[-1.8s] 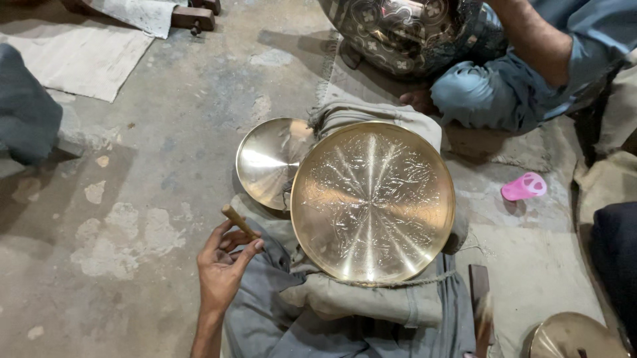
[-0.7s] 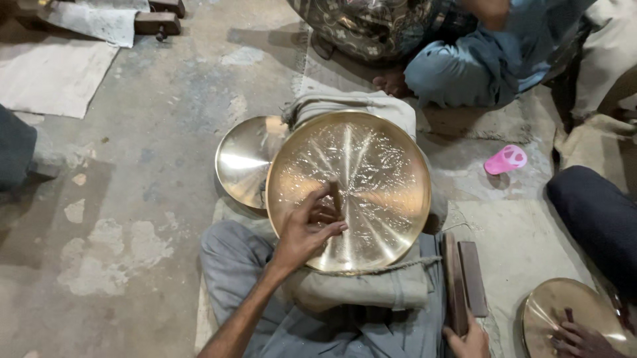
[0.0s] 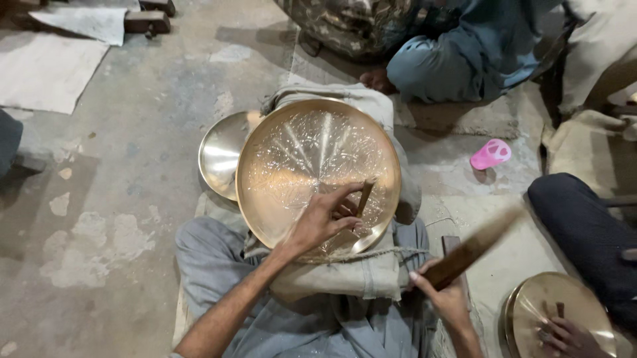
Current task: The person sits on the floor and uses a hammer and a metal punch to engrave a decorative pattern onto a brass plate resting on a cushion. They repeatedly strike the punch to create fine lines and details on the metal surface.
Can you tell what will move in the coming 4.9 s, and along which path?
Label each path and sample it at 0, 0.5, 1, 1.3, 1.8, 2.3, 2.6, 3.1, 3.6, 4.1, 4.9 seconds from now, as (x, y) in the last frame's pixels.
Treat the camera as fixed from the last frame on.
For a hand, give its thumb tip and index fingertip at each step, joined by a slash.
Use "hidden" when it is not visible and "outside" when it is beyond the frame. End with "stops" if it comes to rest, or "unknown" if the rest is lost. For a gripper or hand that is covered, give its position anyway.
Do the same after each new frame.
small metal engraving punch: (364, 198) (367, 197) (368, 201) (372, 201) (377, 203) (377, 208) (378, 208) (377, 212) (374, 217) stops
long wooden hammer stick: (466, 254) (431, 214) (445, 202) (450, 199) (458, 215) (449, 220) (451, 213) (449, 214) (449, 217) (449, 227) (439, 238)
left hand: (359, 224)/(364, 187) (359, 221)/(366, 189) (360, 220)/(370, 196) (359, 222)/(372, 195) (362, 222)/(374, 197) (361, 228)/(375, 201) (361, 226)/(377, 201) (361, 230)/(375, 210) (359, 233)/(377, 208) (356, 237)/(373, 211) (352, 239)/(374, 214)
right hand: (415, 277)/(421, 273) (428, 249)/(440, 212) (465, 232)/(455, 188) (459, 233)/(458, 181) (461, 242)/(451, 199) (459, 244)/(449, 200) (459, 241)/(457, 195) (449, 242)/(456, 197) (446, 245)/(454, 198) (446, 251)/(450, 205) (446, 262)/(441, 219)

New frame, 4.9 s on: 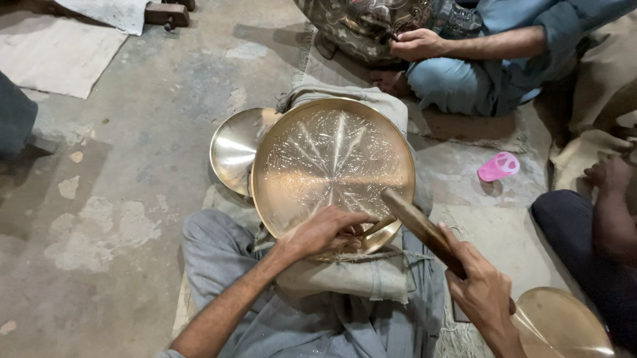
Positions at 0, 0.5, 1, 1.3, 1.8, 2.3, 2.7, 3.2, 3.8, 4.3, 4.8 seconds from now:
small metal engraving punch: (378, 226) (376, 226) (350, 188) (364, 185) (394, 194) (395, 195) (396, 197) (398, 204) (397, 205) (406, 227) (403, 241)
long wooden hammer stick: (443, 247) (436, 251) (416, 204) (435, 181) (473, 213) (470, 219) (484, 214) (481, 227) (487, 227) (470, 259) (451, 277)
left hand: (355, 241)/(379, 218) (355, 240)/(375, 225) (350, 212)/(352, 179) (364, 208)/(366, 180) (385, 215)/(397, 186) (383, 216)/(398, 187) (382, 216)/(398, 191) (382, 220)/(402, 194) (382, 223)/(399, 196) (386, 232)/(411, 225) (384, 235)/(411, 233)
right hand: (448, 271)/(446, 228) (443, 278)/(444, 236) (397, 226)/(407, 209) (409, 197)/(422, 185) (405, 248)/(413, 241) (467, 248)/(483, 212) (487, 249)/(498, 198) (480, 257)/(489, 217) (481, 259)/(497, 213) (466, 272)/(479, 241) (458, 283)/(467, 268)

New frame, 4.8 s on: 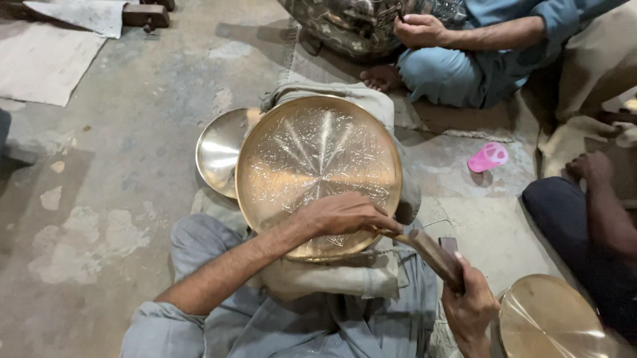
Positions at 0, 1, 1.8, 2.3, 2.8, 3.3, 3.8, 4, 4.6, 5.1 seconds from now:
small metal engraving punch: (396, 236) (402, 226) (400, 238) (398, 226) (388, 203) (375, 190) (383, 198) (393, 209) (395, 213) (384, 203)
long wooden hammer stick: (446, 268) (449, 252) (458, 284) (468, 271) (473, 238) (468, 208) (455, 204) (447, 225) (461, 236) (458, 223)
left hand: (377, 231)/(403, 228) (380, 227)/(405, 221) (381, 228)/(406, 230) (378, 221)/(403, 219) (372, 216)/(389, 197) (364, 210)/(373, 182) (370, 216)/(383, 188) (370, 223)/(392, 207) (373, 225)/(392, 213) (369, 221)/(382, 195)
right hand: (453, 274)/(460, 260) (434, 281)/(464, 259) (441, 289)/(462, 277) (440, 285)/(463, 268) (470, 264)/(478, 223) (473, 231)/(464, 192) (457, 234)/(465, 186) (458, 258)/(461, 214) (461, 263)/(471, 227) (473, 254)/(468, 213)

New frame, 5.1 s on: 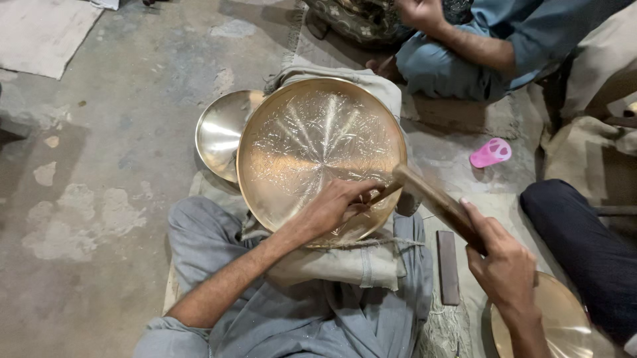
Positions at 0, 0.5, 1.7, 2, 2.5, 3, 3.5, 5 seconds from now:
small metal engraving punch: (384, 194) (389, 206) (335, 187) (336, 186) (358, 185) (386, 198) (390, 208) (379, 199)
long wooden hammer stick: (456, 217) (451, 227) (433, 156) (423, 154) (439, 175) (447, 210) (453, 229) (464, 211)
left hand: (368, 211)/(382, 185) (369, 216)/(390, 201) (351, 206)/(335, 186) (348, 202)/(334, 180) (360, 203)/(359, 175) (367, 213)/(388, 194) (367, 216)/(391, 206) (363, 218)/(378, 192)
right hand: (469, 248)/(467, 207) (466, 251)/(465, 216) (435, 152)/(402, 135) (434, 153)/(407, 130) (463, 193)/(454, 158) (462, 241)/(463, 203) (464, 252)/(467, 216) (463, 236)/(475, 195)

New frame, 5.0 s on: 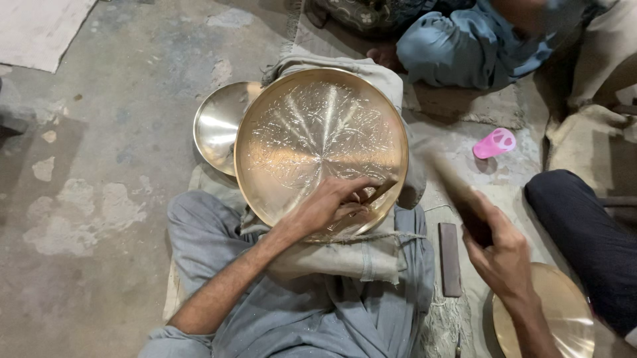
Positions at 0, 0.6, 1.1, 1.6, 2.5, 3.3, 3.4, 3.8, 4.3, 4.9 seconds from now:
small metal engraving punch: (380, 192) (384, 199) (380, 198) (385, 202) (379, 201) (359, 184) (353, 179) (332, 184) (326, 191) (322, 193)
long wooden hammer stick: (466, 203) (446, 217) (467, 210) (453, 219) (465, 209) (459, 164) (446, 176) (406, 139) (399, 145) (392, 135)
left hand: (364, 211)/(379, 185) (362, 213)/(383, 193) (361, 211)/(383, 192) (361, 213)/(383, 196) (355, 212)/(380, 195) (351, 203)/(357, 175) (347, 200)/(350, 177) (339, 203)/(330, 177) (343, 204)/(326, 187) (341, 206)/(313, 179)
right hand: (465, 229)/(477, 187) (460, 248)/(459, 207) (466, 238)/(480, 199) (465, 245)/(471, 208) (460, 239)/(479, 204) (456, 198)/(467, 152) (459, 192)/(439, 160) (424, 154)/(401, 118) (421, 150)/(390, 128) (407, 144)/(385, 115)

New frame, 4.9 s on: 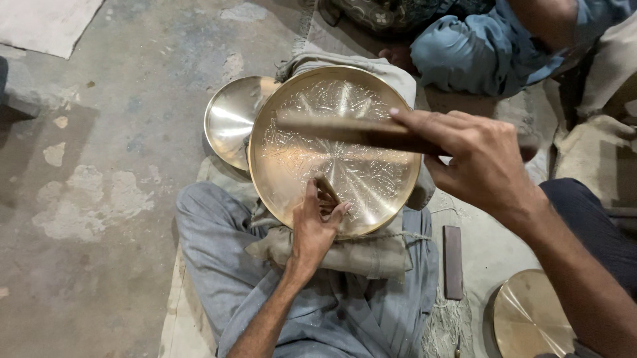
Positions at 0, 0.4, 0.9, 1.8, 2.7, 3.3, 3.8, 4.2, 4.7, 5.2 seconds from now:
small metal engraving punch: (328, 191) (329, 190) (340, 183) (382, 214) (380, 211) (382, 218) (375, 205) (346, 186) (324, 191) (333, 189)
long wooden hammer stick: (403, 136) (416, 147) (444, 147) (435, 225) (440, 234) (467, 243) (463, 214) (442, 179) (426, 155) (436, 162)
left hand: (347, 204)/(321, 176) (346, 206)/(330, 187) (351, 200)/(340, 179) (360, 213)/(383, 206) (361, 218)/(386, 201) (357, 223)/(382, 209) (358, 221)/(373, 195) (348, 208)/(346, 180) (340, 209)/(319, 181) (343, 207)/(333, 186)
right hand: (417, 145)/(397, 115) (424, 135)/(385, 136) (437, 147)/(405, 138) (441, 254)/(450, 221) (449, 257)/(458, 226) (451, 255)/(476, 229) (448, 241)/(466, 201) (453, 198)/(442, 165) (430, 148)/(392, 142) (438, 159)/(405, 142)

